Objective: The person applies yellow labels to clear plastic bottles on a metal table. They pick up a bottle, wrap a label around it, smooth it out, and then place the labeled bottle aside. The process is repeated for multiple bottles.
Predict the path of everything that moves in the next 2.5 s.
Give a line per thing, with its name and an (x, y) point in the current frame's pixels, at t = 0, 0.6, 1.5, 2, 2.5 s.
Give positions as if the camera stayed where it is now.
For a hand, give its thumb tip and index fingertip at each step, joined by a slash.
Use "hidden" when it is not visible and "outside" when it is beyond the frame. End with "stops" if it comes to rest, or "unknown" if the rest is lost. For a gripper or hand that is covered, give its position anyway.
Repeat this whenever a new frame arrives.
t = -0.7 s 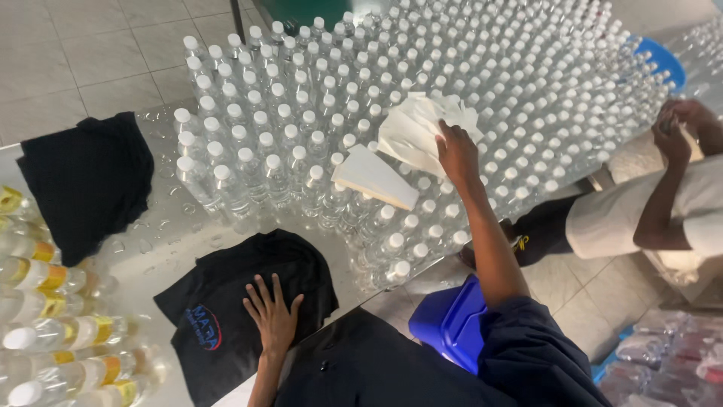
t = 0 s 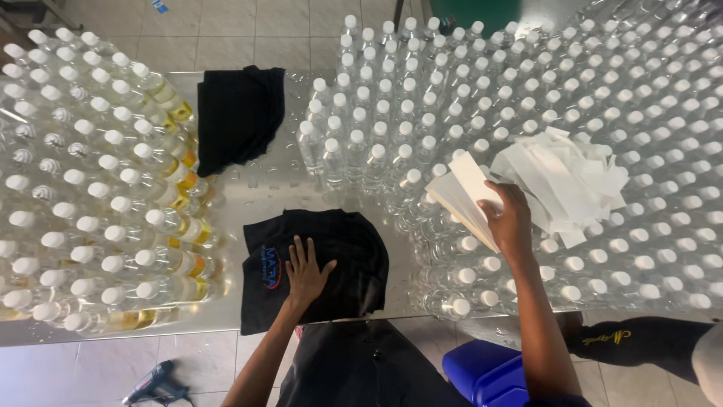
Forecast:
clear plastic bottle with white cap: (313, 157) (297, 159) (293, 277) (280, 281) (280, 281)
yellow label with white backing: (476, 184) (431, 282) (344, 275) (332, 267) (327, 292)
left hand: (337, 261)/(310, 239) (314, 150)/(279, 137) (292, 245)/(316, 243) (307, 263)/(312, 258) (324, 276)/(330, 273)
right hand: (477, 202)/(486, 180) (434, 294)/(432, 286) (351, 290)/(358, 265) (337, 288)/(336, 273) (332, 275)/(331, 270)

